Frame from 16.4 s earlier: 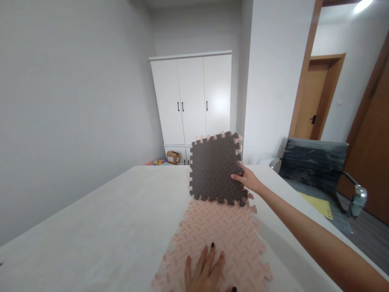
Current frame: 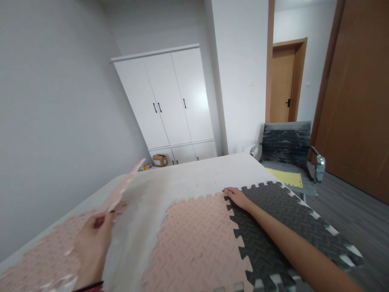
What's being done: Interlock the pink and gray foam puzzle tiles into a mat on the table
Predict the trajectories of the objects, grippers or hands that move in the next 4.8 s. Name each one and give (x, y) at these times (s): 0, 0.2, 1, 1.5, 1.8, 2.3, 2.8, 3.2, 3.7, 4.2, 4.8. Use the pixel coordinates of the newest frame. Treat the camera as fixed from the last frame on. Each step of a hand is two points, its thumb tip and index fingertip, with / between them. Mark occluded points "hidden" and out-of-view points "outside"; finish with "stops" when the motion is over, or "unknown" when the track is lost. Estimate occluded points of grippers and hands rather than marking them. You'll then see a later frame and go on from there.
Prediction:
pink foam puzzle tile: (120, 191) (175, 165) (244, 174) stops
left hand: (119, 205)/(115, 211) (160, 190)/(159, 189) (228, 192)/(225, 188) (231, 193)/(227, 188) (243, 196)/(241, 188) (253, 196)/(243, 188) stops
right hand: (227, 190)/(223, 192) (242, 173)/(235, 175) (270, 179)/(270, 174) (268, 177)/(270, 174) (267, 177)/(272, 175) (268, 178)/(273, 179) (259, 188)/(253, 185) (256, 194)/(250, 188) (268, 189)/(265, 183) (268, 190)/(264, 184) (256, 195)/(249, 189)

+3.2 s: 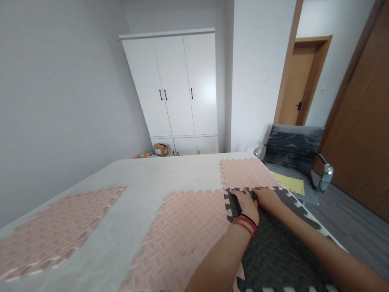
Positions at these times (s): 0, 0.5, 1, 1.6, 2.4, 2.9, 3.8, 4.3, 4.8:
pink foam puzzle tile: (61, 225) (61, 225) (61, 225) (61, 225) (61, 225) (125, 199) (193, 172) (195, 172) (195, 177)
right hand: (259, 197)/(252, 190) (272, 194)/(269, 187) (272, 195)/(268, 187) (259, 199)/(252, 191) stops

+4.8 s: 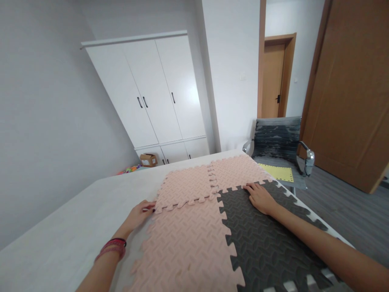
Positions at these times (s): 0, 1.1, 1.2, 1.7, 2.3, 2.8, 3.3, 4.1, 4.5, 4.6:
left hand: (154, 208)/(157, 207) (151, 204)/(156, 201) (154, 202)/(158, 199) (159, 202)/(164, 201) (165, 206)/(169, 204) (179, 210)/(181, 199) (180, 212)/(184, 202) (194, 208)/(192, 196) stops
right hand: (250, 195)/(243, 187) (211, 186)/(210, 183) (213, 184)/(211, 181) (215, 188)/(215, 186) (214, 190)/(214, 184) (213, 192)/(213, 184) (214, 192)/(214, 184) (196, 205)/(197, 199) (197, 207)/(198, 200) (197, 208)/(199, 200)

